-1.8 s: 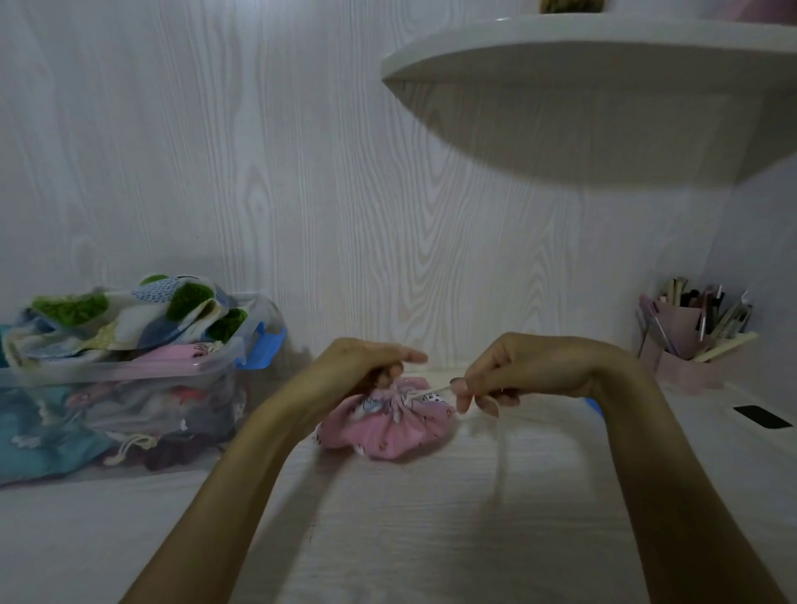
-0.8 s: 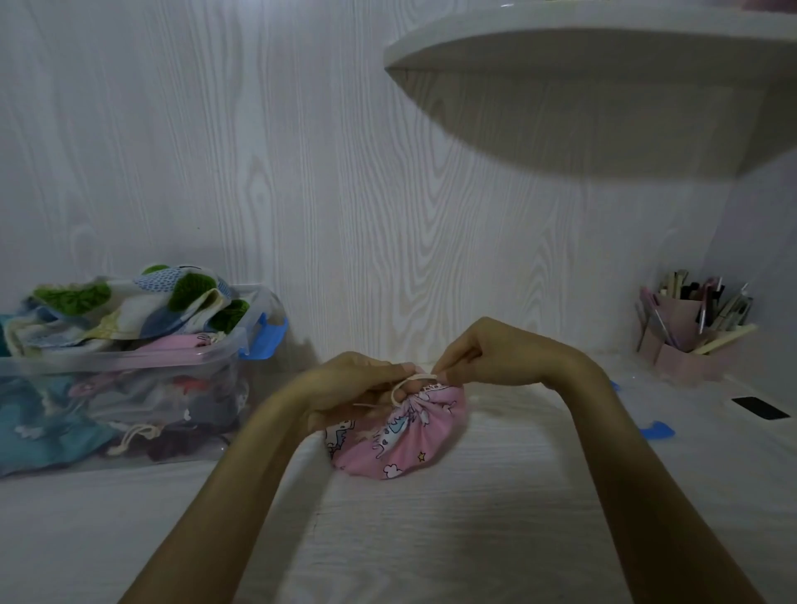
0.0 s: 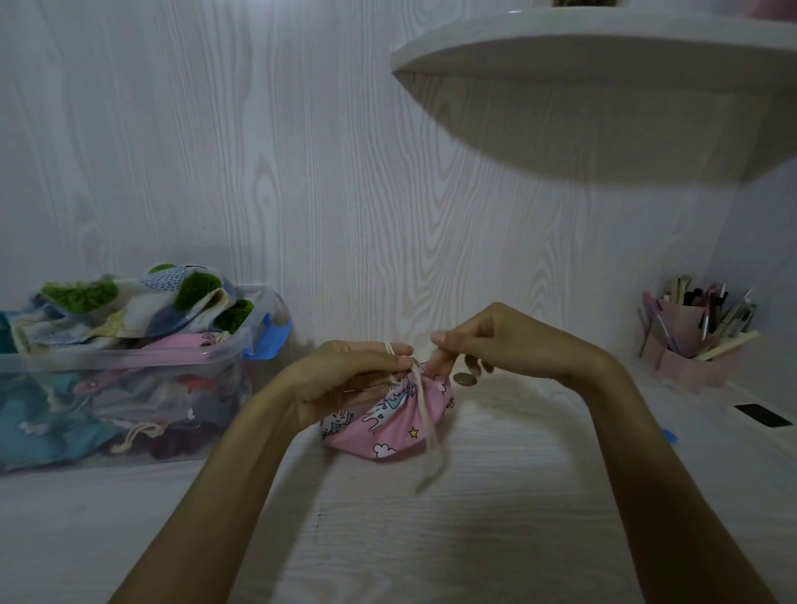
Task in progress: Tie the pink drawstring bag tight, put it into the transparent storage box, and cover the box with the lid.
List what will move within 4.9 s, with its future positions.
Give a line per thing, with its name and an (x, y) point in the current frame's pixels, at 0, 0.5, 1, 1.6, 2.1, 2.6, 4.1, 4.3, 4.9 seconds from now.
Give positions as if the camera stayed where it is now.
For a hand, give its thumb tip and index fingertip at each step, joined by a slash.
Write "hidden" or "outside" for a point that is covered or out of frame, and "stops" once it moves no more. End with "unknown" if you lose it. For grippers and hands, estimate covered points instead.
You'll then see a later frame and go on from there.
pink drawstring bag: (386, 421) (379, 420) (391, 405) (387, 402) (384, 400) (388, 415) (395, 449) (398, 450) (396, 438)
left hand: (413, 368)/(418, 358) (396, 361)/(397, 346) (405, 337)/(402, 329) (395, 341)/(401, 337) (388, 342)/(392, 352) (406, 348)/(413, 351) (427, 394)/(429, 420) (434, 382)/(427, 419) (408, 374)/(417, 390)
right hand: (429, 344)/(420, 365) (404, 381)/(404, 381) (405, 349)/(391, 348) (420, 326)/(420, 325) (463, 325)/(457, 321) (419, 373)/(399, 367) (431, 319)/(452, 352) (401, 320)/(381, 335) (432, 367)/(426, 366)

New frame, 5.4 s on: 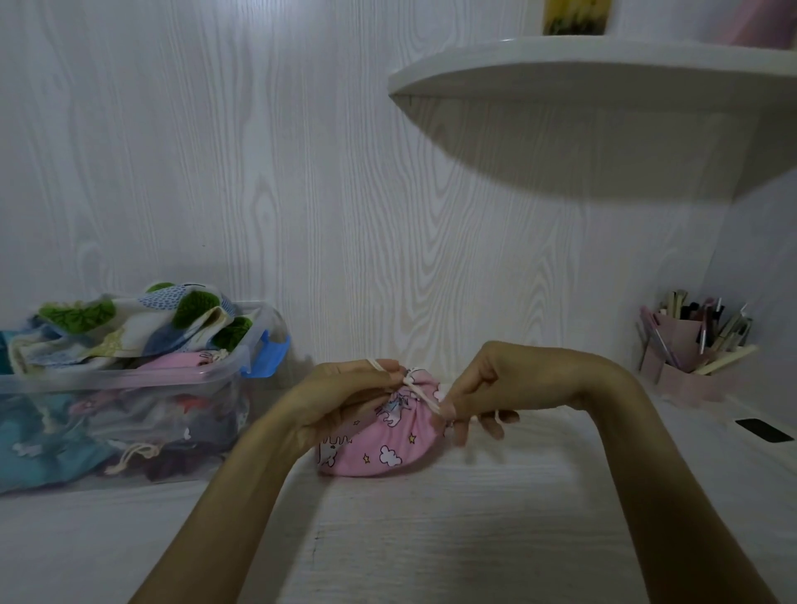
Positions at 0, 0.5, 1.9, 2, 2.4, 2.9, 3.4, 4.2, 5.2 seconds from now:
pink drawstring bag: (381, 435) (385, 445) (382, 439) (382, 445) (382, 445) (371, 437) (336, 286) (99, 335) hidden
left hand: (399, 384)/(404, 372) (400, 401)/(403, 384) (370, 375)/(369, 391) (372, 383)/(374, 393) (374, 395)/(376, 405) (376, 434)/(351, 437) (315, 284)/(324, 233) (88, 360)/(113, 339) (560, 415)/(554, 425)
right hand: (439, 409)/(432, 425) (409, 391)/(394, 387) (422, 386)/(423, 398) (427, 391)/(426, 401) (415, 447)/(377, 385) (377, 436)/(383, 395) (339, 295)/(334, 292) (104, 349)/(136, 320) (655, 436)/(695, 416)

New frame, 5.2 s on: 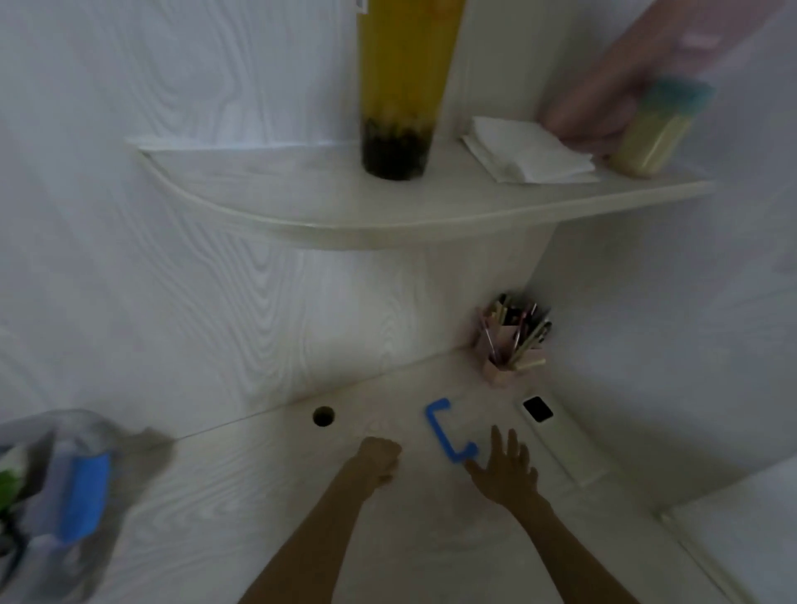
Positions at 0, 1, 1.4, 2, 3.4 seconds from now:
clear box lid with blue handle: (456, 430) (364, 483) (154, 491) outside outside
left hand: (399, 451)/(395, 455) (303, 503)/(307, 505) outside outside outside
right hand: (464, 454)/(496, 424) (379, 528)/(417, 467) (278, 462)/(276, 439) outside/(16, 462) (10, 482)/(154, 447)

